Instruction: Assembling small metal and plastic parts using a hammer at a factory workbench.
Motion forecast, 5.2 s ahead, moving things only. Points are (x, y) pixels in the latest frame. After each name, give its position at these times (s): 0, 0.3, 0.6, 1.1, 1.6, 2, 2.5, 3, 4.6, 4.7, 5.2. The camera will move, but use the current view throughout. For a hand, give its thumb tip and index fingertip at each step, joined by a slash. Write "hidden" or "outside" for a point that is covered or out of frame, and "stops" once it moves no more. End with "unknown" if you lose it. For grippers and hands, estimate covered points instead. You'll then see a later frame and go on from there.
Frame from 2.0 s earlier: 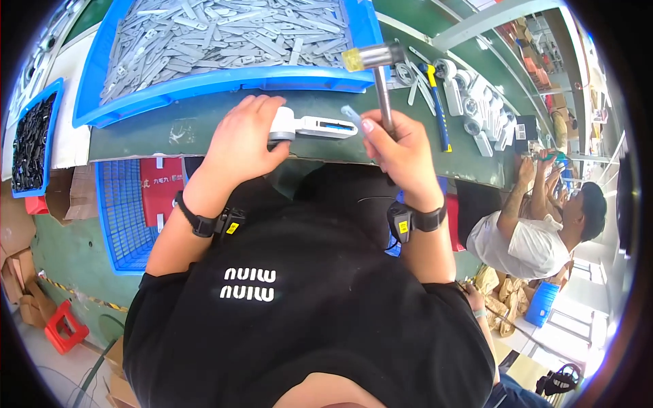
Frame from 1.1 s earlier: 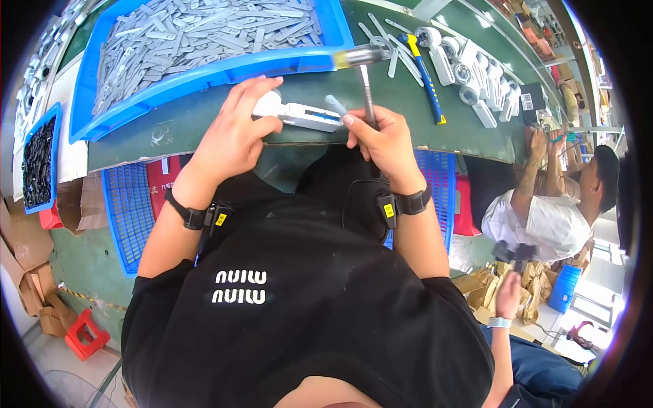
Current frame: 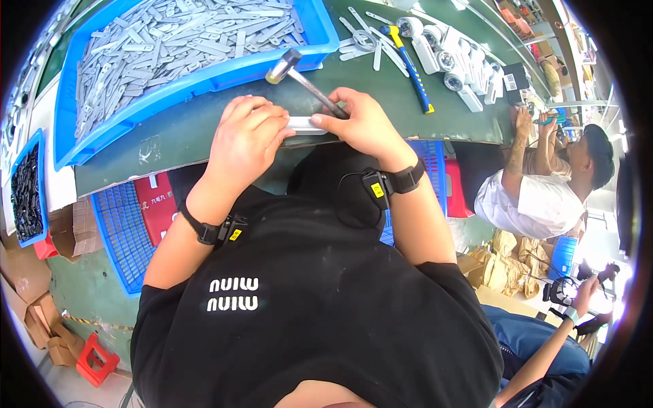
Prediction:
small mallet with yellow and black head: (314, 91) (305, 90) (296, 93) (342, 90) (352, 144) (365, 141) (365, 136) (365, 120) (363, 104) (333, 113) (362, 128)
white handheld fan body: (289, 124) (287, 124) (271, 122) (285, 123) (283, 123) (283, 122) (328, 116) (321, 107) (319, 102) stops
flat grey cover strip: (300, 121) (297, 121) (288, 120) (312, 123) (313, 124) (314, 123) (319, 124) (303, 110) stops
left hand: (288, 131)/(284, 121) (282, 124)/(284, 117) (278, 124)/(287, 116) (301, 130)/(297, 127) (300, 132)/(297, 130) (300, 130)/(298, 127) (305, 147)/(315, 132) (290, 127)/(286, 116) (295, 122)/(288, 116) (294, 122)/(288, 116) (297, 123)/(278, 119)
right hand: (311, 119)/(328, 116) (312, 122)/(319, 119) (300, 123)/(309, 119) (345, 117)/(338, 113) (364, 174)/(357, 134) (365, 169)/(368, 128) (368, 163)/(364, 126) (368, 149)/(367, 112) (360, 143)/(364, 101) (343, 138)/(338, 100) (358, 151)/(359, 115)

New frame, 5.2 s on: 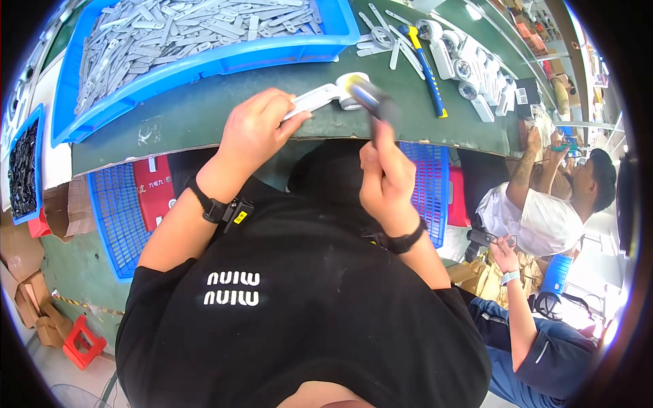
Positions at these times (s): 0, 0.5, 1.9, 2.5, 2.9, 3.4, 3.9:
small mallet with yellow and black head: (375, 124) (381, 117) (361, 131) (390, 111) (358, 118) (426, 116) (353, 99)
white handheld fan body: (326, 95) (325, 94) (320, 101) (328, 100) (331, 100) (313, 95) (288, 92)
left hand: (306, 115)/(286, 110) (306, 116)/(287, 105) (295, 117)/(286, 84) (303, 116)/(306, 99) (303, 115)/(303, 100) (289, 98)/(288, 80) (300, 113)/(313, 106)
right hand: (368, 148)/(374, 110) (369, 143)/(378, 105) (344, 149)/(343, 111) (378, 140)/(384, 102) (371, 145)/(371, 110) (395, 138)/(413, 108) (317, 129)/(329, 108)

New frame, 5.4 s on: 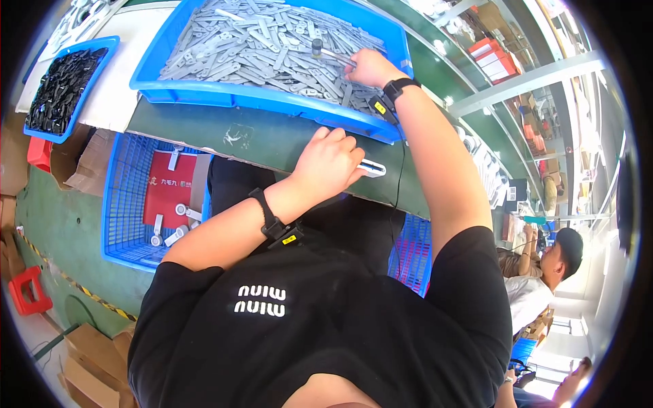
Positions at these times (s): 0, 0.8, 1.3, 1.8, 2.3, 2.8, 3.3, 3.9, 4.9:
small mallet with yellow and black head: (341, 59) (339, 64) (318, 68) (431, 108) (417, 161) (416, 163) (405, 161) (389, 153) (383, 153)
flat grey cover strip: hidden hidden hidden (407, 108) (395, 156) (392, 160) (370, 159) (355, 162) (360, 165)
left hand: (360, 172)/(354, 162) (357, 167)/(348, 158) (359, 170)/(350, 161) (354, 168)/(351, 156) (358, 171)/(362, 163) (356, 166)/(356, 162) (349, 166)/(354, 148) (350, 168)/(354, 147) (356, 174)/(359, 164)
right hand: (345, 77)/(348, 70) (341, 85)/(350, 80) (327, 88)/(332, 85) (420, 124)/(420, 125) (404, 159)/(402, 165) (402, 164)/(398, 166) (389, 166)/(385, 164) (370, 165)/(370, 169) (366, 165)/(367, 169)

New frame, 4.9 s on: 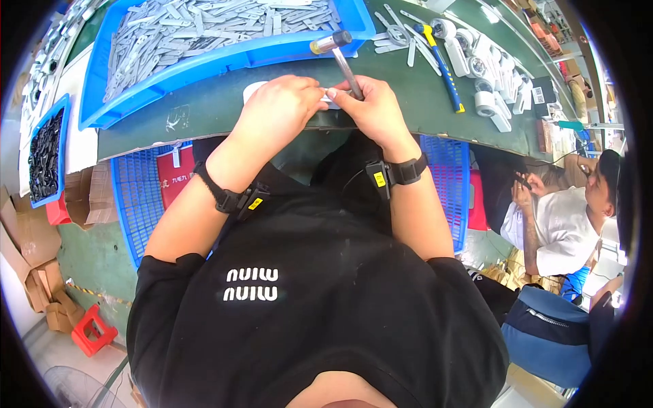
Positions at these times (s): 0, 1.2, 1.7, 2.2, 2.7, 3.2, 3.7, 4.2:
small mallet with yellow and black head: (347, 72) (367, 109) (388, 113) (379, 106) (437, 98) (370, 100) (367, 94) (429, 84)
white handheld fan body: (298, 98) (300, 98) (337, 106) (346, 101) (340, 83) stops
flat grey cover strip: (322, 95) (326, 96) (346, 138) (328, 98) (324, 87) (323, 87) (323, 88) (318, 90)
left hand: (319, 106)/(318, 94) (321, 104)/(315, 98) (338, 135)/(350, 128) (311, 108)/(315, 94) (312, 104)/(313, 92) (316, 102)/(315, 93) (317, 102)/(314, 93) (313, 102)/(307, 91)
right hand: (329, 92)/(337, 97) (380, 136)/(374, 102) (392, 135)/(393, 103) (388, 131)/(383, 101) (427, 131)/(435, 90) (381, 125)/(377, 92) (384, 116)/(382, 84) (406, 115)/(418, 74)

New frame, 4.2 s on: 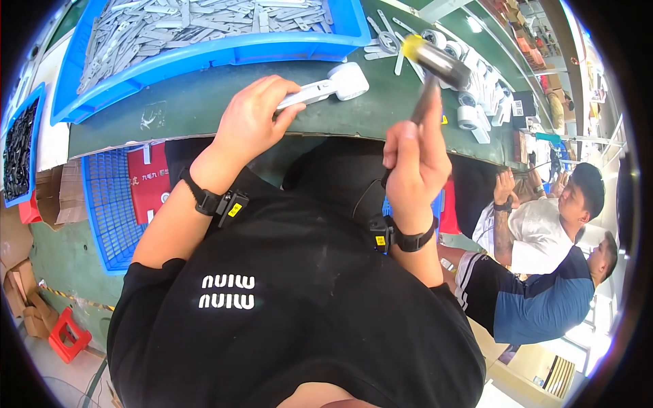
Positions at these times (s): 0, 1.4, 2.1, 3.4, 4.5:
small mallet with yellow and black head: (423, 99) (316, 119) (361, 116) (484, 132) (347, 94)
white handheld fan body: (324, 89) (327, 89) (324, 90) (103, 222) hidden
white handheld fan body: (472, 122) (472, 122) (472, 122) (472, 122) (317, 103)
left hand: (299, 105)/(294, 94) (300, 108)/(285, 74) (301, 108)/(290, 81) (102, 230)/(101, 230) (167, 21)/(175, 3)
right hand: (396, 128)/(414, 87) (331, 149)/(325, 116) (353, 142)/(355, 110) (477, 137)/(485, 133) (343, 114)/(352, 88)

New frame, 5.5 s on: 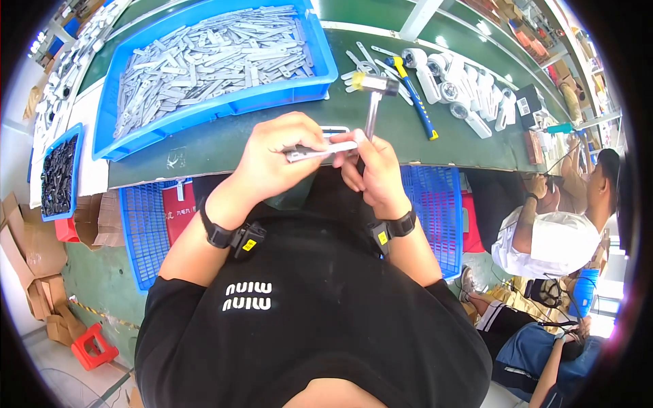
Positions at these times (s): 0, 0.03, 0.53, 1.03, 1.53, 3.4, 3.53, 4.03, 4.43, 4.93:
small mallet with yellow and black head: (370, 117) (375, 116) (372, 110) (364, 108) (354, 114) (401, 139) (394, 148) (376, 161) (349, 132) (336, 146)
white handheld fan body: (318, 134) (318, 134) (308, 133) (307, 137) (308, 136) (308, 136) (309, 137) (310, 126) (305, 127) (304, 130)
flat grey cover strip: (321, 151) (321, 149) (325, 129) (327, 131) (328, 131) (336, 132) (336, 134) (301, 136) (294, 131) (293, 133)
left hand: (319, 160)/(321, 152) (316, 158)/(318, 150) (316, 138)/(310, 111) (317, 138)/(309, 131) (318, 139)/(310, 133) (324, 139)/(323, 131) (318, 137)/(324, 127) (299, 149)/(303, 137) (287, 146)/(289, 132) (288, 146)/(287, 136)
right hand: (359, 137)/(335, 138) (361, 133)/(335, 137) (351, 127)/(350, 124) (348, 129)/(348, 130) (346, 128)/(343, 125) (387, 167)/(395, 132) (396, 169)/(406, 137) (374, 186)/(366, 167) (361, 169)/(355, 131) (355, 179)/(350, 140)

